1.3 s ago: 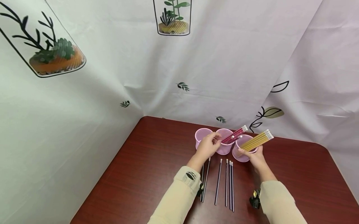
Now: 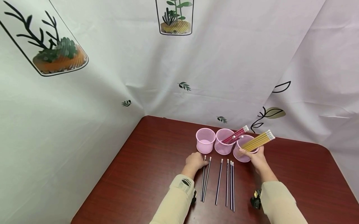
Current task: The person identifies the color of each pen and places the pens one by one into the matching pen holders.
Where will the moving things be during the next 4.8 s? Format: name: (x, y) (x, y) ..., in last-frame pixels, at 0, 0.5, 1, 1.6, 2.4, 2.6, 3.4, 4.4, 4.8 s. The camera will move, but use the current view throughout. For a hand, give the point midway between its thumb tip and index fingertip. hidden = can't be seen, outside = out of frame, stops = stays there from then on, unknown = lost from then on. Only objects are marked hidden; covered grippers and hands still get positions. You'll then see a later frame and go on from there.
dark blue pencil: (203, 179) (203, 178) (206, 174) (209, 158) (207, 123) (204, 123) (203, 138) (200, 140) (200, 140)
left hand: (203, 165) (202, 165) (206, 159) (207, 140) (202, 110) (200, 113) (197, 136) (194, 145) (205, 163)

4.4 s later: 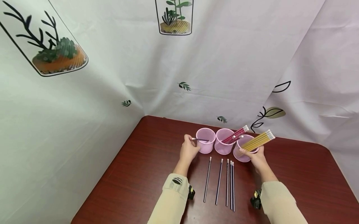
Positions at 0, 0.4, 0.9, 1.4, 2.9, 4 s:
dark blue pencil: (208, 180) (208, 180) (207, 179) (207, 178) (212, 164) (210, 141)
left hand: (194, 145) (205, 163) (207, 167) (207, 166) (213, 146) (208, 128)

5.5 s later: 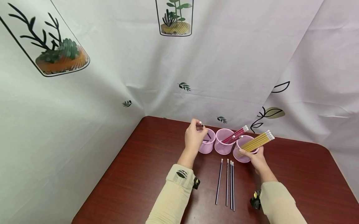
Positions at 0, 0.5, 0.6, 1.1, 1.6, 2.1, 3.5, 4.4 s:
dark blue pencil: (206, 131) (206, 133) (206, 133) (206, 137) (204, 141) stops
left hand: (201, 127) (203, 132) (203, 133) (205, 136) (202, 142) (204, 142) (220, 172) (218, 171)

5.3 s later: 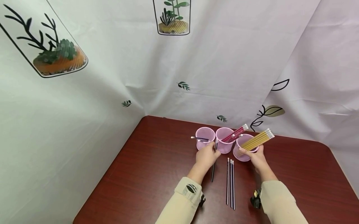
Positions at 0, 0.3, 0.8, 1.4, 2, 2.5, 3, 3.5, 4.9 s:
dark blue pencil: (215, 160) (215, 155) (216, 149) (214, 136) (210, 130) (208, 133) (208, 136) (206, 137) (204, 141)
left hand: (215, 153) (214, 147) (215, 141) (213, 130) (208, 126) (208, 129) (210, 133) (206, 134) (204, 140)

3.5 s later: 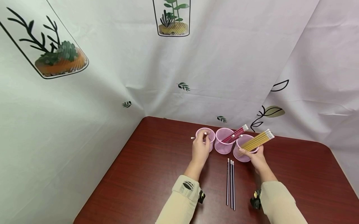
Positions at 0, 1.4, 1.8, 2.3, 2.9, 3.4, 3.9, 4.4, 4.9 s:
dark blue pencil: (227, 182) (227, 182) (227, 182) (227, 182) (227, 182) (228, 182) (225, 182) (223, 178) (218, 173)
left hand: (206, 135) (204, 141) (203, 140) (210, 138) (223, 167) (225, 173) (223, 174) (221, 172) (219, 166)

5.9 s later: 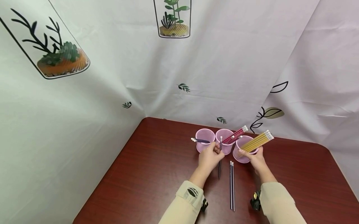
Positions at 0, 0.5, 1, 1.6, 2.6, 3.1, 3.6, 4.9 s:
dark blue pencil: (220, 158) (217, 147) (213, 143) (207, 135) (206, 136) (204, 137) (204, 138) (199, 139)
left hand: (220, 152) (216, 142) (211, 135) (202, 128) (200, 132) (200, 134) (200, 135) (198, 141)

